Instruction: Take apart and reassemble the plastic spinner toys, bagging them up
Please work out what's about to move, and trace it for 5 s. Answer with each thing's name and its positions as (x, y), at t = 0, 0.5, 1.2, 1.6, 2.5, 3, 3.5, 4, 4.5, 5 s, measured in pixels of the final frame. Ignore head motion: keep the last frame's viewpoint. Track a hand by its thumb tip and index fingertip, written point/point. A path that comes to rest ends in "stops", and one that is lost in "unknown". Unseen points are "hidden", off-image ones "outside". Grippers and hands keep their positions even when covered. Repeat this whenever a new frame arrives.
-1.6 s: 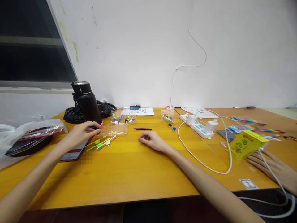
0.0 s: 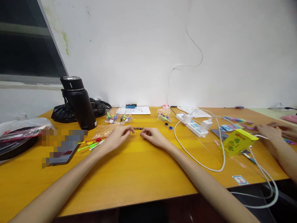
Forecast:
black spinner disc: (166, 125) (155, 128) (137, 134) (134, 134) (132, 129) (131, 128) (130, 129) (130, 130) (140, 138) (131, 140)
black spinner stick: (140, 129) (140, 129) (141, 129) (141, 128) (139, 121) (134, 130) (129, 129) (129, 130) (140, 140) (129, 143)
left hand: (130, 132)/(133, 134) (133, 141)/(137, 145) (136, 137)/(137, 133) (135, 135)/(135, 133) (132, 131)/(133, 133) (131, 130)/(129, 129) (132, 132)/(132, 126) (132, 131)/(131, 127) (136, 137)/(136, 134) (132, 140)/(131, 141)
right hand: (141, 135)/(140, 136) (163, 126)/(161, 124) (136, 139)/(134, 135) (150, 129)/(150, 128) (143, 128)/(145, 131) (138, 133)/(139, 136) (137, 135)/(138, 136) (136, 135)/(137, 137) (141, 127)/(142, 131) (137, 133)/(136, 137)

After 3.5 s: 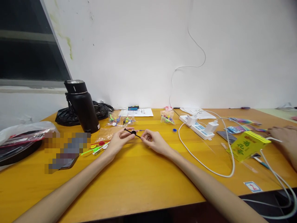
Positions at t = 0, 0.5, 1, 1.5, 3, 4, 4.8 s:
black spinner disc: (134, 133) (133, 133) (144, 141) (135, 143) hidden (115, 146) (115, 146)
black spinner stick: (133, 133) (132, 133) (144, 143) (133, 147) (112, 148) stops
blue spinner disc: (174, 130) (174, 130) (174, 130) (174, 130) hidden (137, 136) (137, 137)
blue spinner stick: (141, 130) (141, 130) (141, 130) (141, 130) (141, 130) (138, 131) (135, 138)
left hand: (136, 135)/(135, 129) (135, 134)/(134, 130) (139, 141)/(140, 137) (136, 143)/(134, 145) (139, 140)/(137, 141) (138, 140)/(139, 135) (139, 141)/(140, 135)
right hand: (141, 138)/(142, 140) (140, 139)/(141, 140) (144, 130)/(146, 134) (140, 136)/(139, 140) (146, 136)/(143, 130) (144, 132)/(146, 133) (140, 139)/(140, 138)

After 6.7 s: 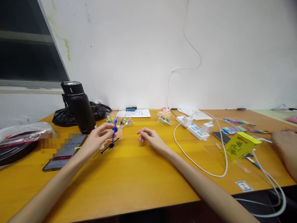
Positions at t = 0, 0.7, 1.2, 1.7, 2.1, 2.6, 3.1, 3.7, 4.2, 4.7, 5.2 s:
blue spinner disc: (115, 129) (96, 156) stops
blue spinner stick: (114, 132) (96, 158) (88, 158) stops
clear plastic bag: (116, 134) (116, 134) (116, 134) (116, 134) (116, 134) (116, 134) (116, 134) (99, 136) (100, 136) (122, 127) (125, 129)
left hand: (116, 132)/(116, 129) (97, 158)/(96, 156) (118, 143)/(121, 143) (136, 142)/(138, 143) (135, 142)/(138, 143) (135, 141)/(138, 143) (135, 141)/(138, 143) (123, 132)/(124, 131) (123, 133)/(125, 133) (131, 133)/(136, 131) (134, 136)/(140, 131)
right hand: (140, 132)/(138, 134) (138, 136)/(136, 138) (143, 132)/(140, 133) (150, 135)/(146, 135) (149, 135)/(146, 134) (149, 135)/(146, 135) (149, 135)/(146, 135) (150, 136)/(146, 135) (149, 136)/(146, 135) (148, 132)/(146, 131) (142, 130)/(141, 134)

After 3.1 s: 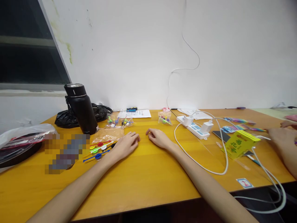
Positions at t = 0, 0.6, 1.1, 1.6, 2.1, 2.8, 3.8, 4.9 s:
clear plastic bag: (109, 136) (103, 135) (104, 135) (126, 126) (131, 127) (142, 131) (141, 131) hidden
left hand: (137, 141)/(139, 143) (124, 133)/(125, 132) (125, 133)/(127, 133) (133, 134)/(137, 131) (135, 136)/(141, 131) (139, 142)/(144, 124) (136, 141)/(135, 125) unknown
right hand: (150, 135)/(147, 135) (151, 136)/(147, 135) (150, 136)/(147, 135) (149, 132)/(147, 131) (143, 130)/(142, 134) (148, 128)/(147, 124) (147, 128)/(146, 124) (110, 137)/(107, 136)

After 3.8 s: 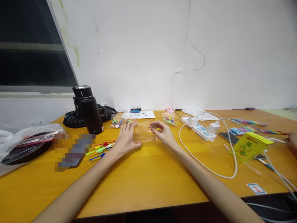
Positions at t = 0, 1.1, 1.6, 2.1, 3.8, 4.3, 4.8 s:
red plastic spinner: (105, 144) (105, 144) (105, 144) (105, 142) hidden hidden (136, 137)
clear plastic bag: (145, 132) hidden hidden hidden hidden hidden (137, 135)
white plastic spinner: (109, 147) (109, 147) (109, 147) (109, 147) (109, 147) (107, 150) (113, 128)
right hand: (151, 128)/(150, 125) (114, 137)/(112, 137) (117, 140)/(118, 143) (115, 135)/(113, 137) (117, 146)/(114, 144) (121, 142)/(114, 139) (120, 122)/(114, 123)

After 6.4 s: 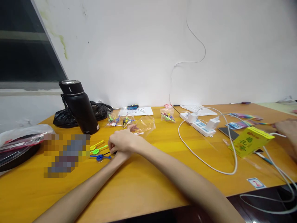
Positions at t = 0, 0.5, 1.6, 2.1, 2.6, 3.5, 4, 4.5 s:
black spinner disc: (113, 151) (113, 127) (138, 132) (138, 131) (137, 130) (136, 130) hidden hidden
black spinner stick: (110, 152) (113, 127) (138, 132) (138, 131) (137, 130) (137, 129) hidden hidden
blue spinner disc: (100, 158) (100, 158) (100, 158) (98, 157) (115, 117) (133, 132) hidden hidden
blue spinner stick: (101, 157) (101, 157) (101, 157) (96, 159) (114, 119) (133, 132) hidden hidden
clear plastic bag: (144, 126) hidden (138, 129) (138, 128) (138, 127) (137, 124) hidden hidden
green plastic spinner: (96, 152) (96, 152) (96, 152) (96, 152) (96, 152) (96, 152) (96, 152) (109, 130)
right hand: (115, 146)/(113, 146) (113, 125)/(112, 128) (126, 114)/(121, 116) (107, 154)/(106, 158) (125, 112)/(119, 115) (139, 109)/(134, 111) (110, 150)/(107, 154) (116, 122)/(110, 125)

